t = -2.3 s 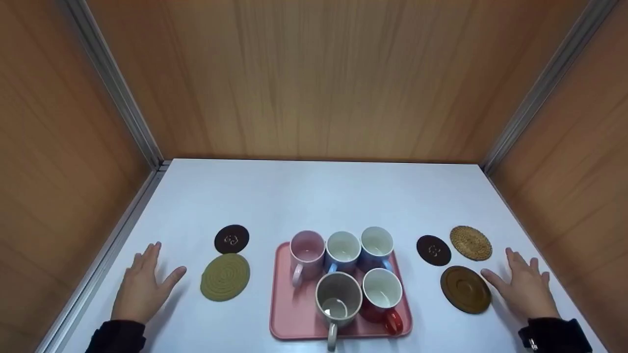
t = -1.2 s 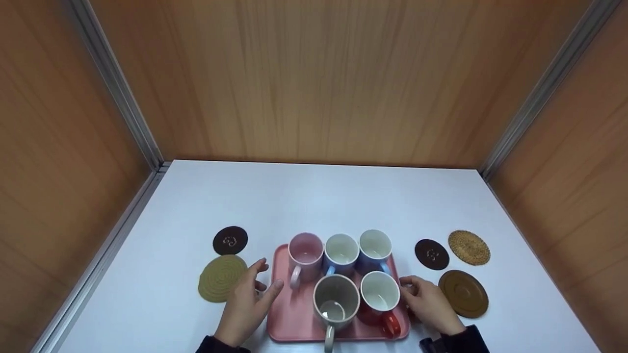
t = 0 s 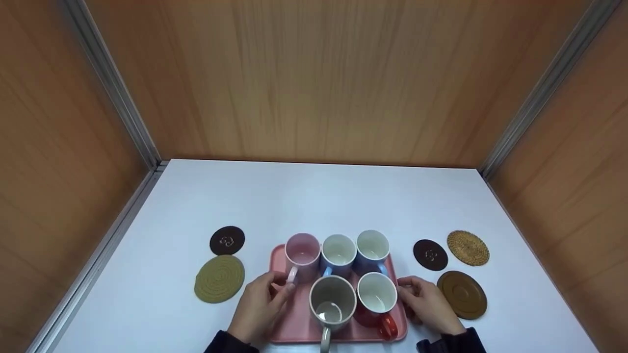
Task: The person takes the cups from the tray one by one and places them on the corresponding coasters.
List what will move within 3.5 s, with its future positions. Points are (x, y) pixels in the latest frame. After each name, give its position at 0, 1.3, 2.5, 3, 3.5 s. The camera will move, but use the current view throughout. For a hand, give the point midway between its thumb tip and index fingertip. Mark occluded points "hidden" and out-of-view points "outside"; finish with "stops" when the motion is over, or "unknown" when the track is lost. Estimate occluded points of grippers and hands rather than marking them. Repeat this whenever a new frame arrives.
olive green round coaster: (220, 278) (246, 248) hidden (285, 191) hidden
left hand: (286, 281) (268, 248) unknown

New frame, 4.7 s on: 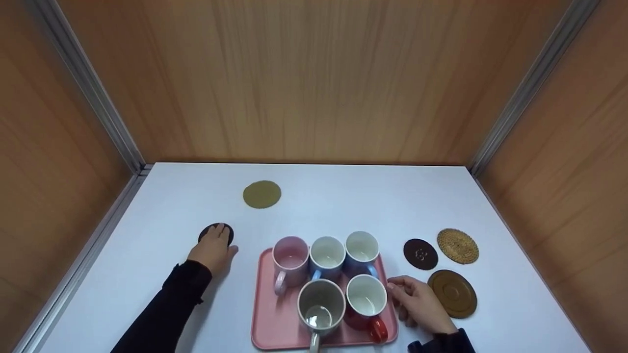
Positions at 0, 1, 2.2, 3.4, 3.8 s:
small dark brown coaster: (216, 236) (226, 238) (265, 228) (291, 203) (299, 195)
left hand: (226, 237) (231, 244) (262, 237) unknown

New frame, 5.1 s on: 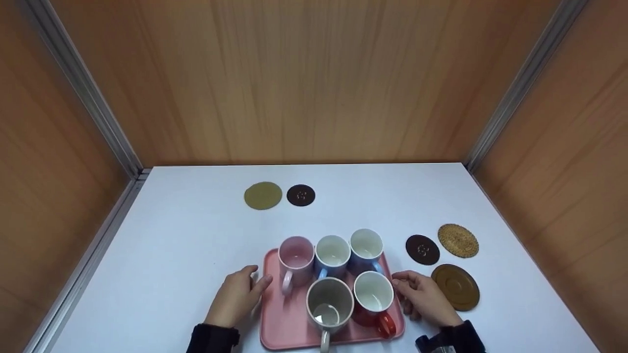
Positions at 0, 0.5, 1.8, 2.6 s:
small dark brown coaster: (422, 249) (422, 249) (397, 231) (365, 214)
left hand: (261, 272) (266, 284) (262, 289) (261, 290)
right hand: (387, 281) (414, 269) (398, 246) (368, 225)

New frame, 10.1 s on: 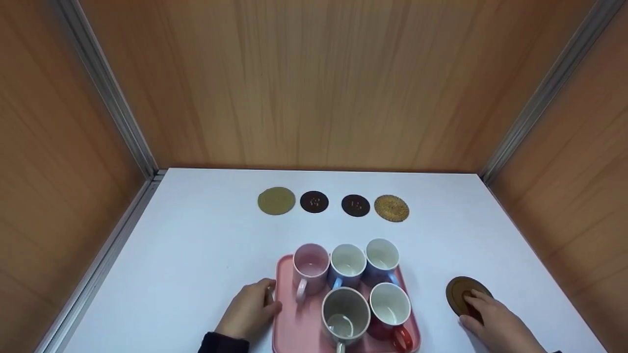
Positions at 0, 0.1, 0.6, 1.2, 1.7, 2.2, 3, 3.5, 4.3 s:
large brown wooden coaster: (470, 299) (471, 299) (470, 297) (463, 284) (450, 265) (444, 251) (435, 230) (432, 223) (432, 211)
right hand: (456, 307) (457, 309) (460, 317) (454, 303) (439, 285) (432, 268) (422, 245) (418, 242) (416, 237)

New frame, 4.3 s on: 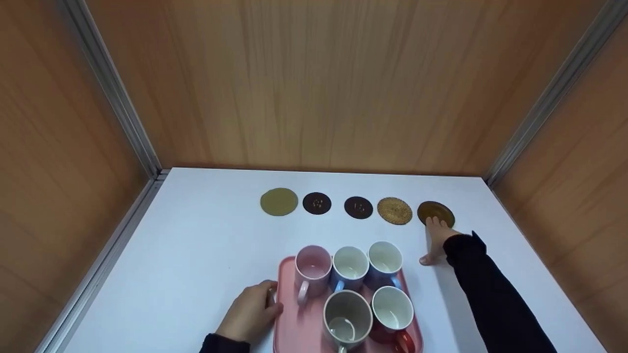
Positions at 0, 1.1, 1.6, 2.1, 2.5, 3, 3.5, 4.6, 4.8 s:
left hand: (276, 297) (277, 298) (277, 298) (276, 297) (276, 297) (276, 296) (296, 288) (302, 296) (304, 296)
right hand: (419, 240) (423, 240) (423, 242) (421, 257) (415, 263) (400, 292) stops

